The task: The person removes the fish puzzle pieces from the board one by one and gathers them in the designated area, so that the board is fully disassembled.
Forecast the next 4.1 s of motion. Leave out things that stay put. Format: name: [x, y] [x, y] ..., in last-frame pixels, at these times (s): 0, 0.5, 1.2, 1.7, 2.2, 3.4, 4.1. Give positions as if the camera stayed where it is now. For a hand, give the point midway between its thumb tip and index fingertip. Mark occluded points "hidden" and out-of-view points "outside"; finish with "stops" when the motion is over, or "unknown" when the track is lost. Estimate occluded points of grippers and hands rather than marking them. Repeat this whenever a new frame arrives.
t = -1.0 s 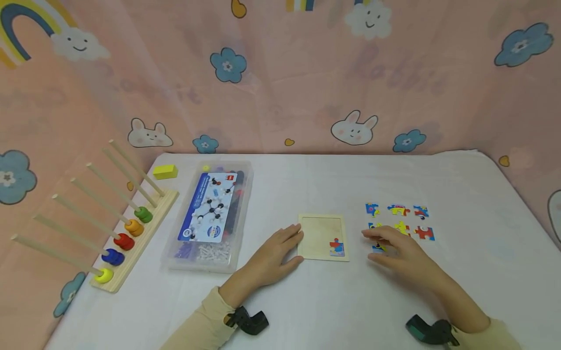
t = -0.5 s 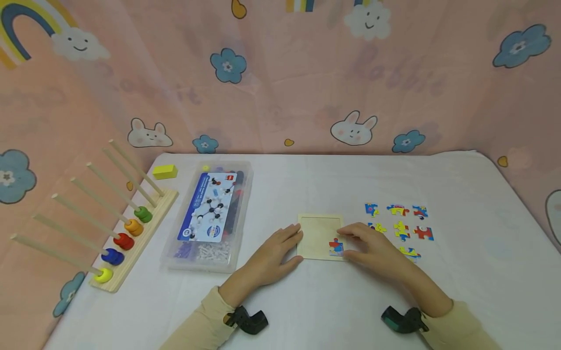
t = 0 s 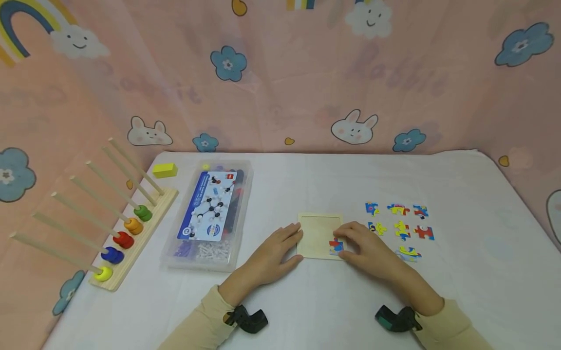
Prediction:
red and blue puzzle piece: [337, 246] [336, 246] [336, 246] [336, 246] [350, 243] [433, 254] hidden
right hand: [342, 243] [342, 245] [342, 245] [342, 245] [357, 241] [439, 252] unknown

